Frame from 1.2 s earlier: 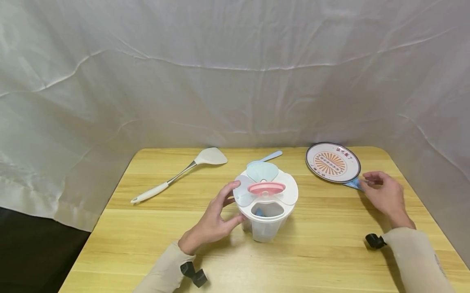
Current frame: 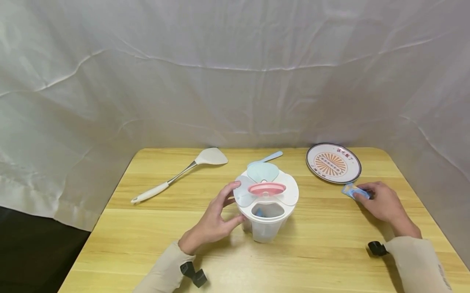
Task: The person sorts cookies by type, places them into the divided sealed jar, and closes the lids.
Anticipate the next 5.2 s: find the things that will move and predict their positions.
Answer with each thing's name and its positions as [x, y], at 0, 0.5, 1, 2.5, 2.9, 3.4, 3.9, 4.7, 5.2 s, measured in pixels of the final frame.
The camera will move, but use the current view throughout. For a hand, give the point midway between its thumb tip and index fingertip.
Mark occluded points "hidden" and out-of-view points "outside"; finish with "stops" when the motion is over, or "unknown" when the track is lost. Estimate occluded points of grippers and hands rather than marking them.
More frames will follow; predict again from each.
blue cookie packet: [355, 192] [346, 196] [336, 186] [311, 179] [300, 187] [281, 197] [274, 201] hidden hidden
right hand: [357, 191] [347, 193] [341, 185] [317, 183] [306, 189] [287, 198] [282, 202] [285, 196] [283, 186]

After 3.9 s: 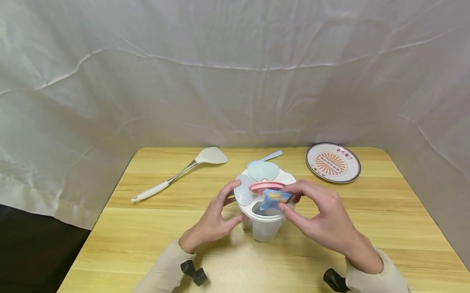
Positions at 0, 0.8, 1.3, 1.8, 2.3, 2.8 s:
pink flip lid of the divided jar: [267, 186] [267, 186] [267, 187] [268, 196] [266, 205] [266, 207]
right hand: [282, 201] [285, 195] [283, 185] [273, 197] [273, 214] [271, 219]

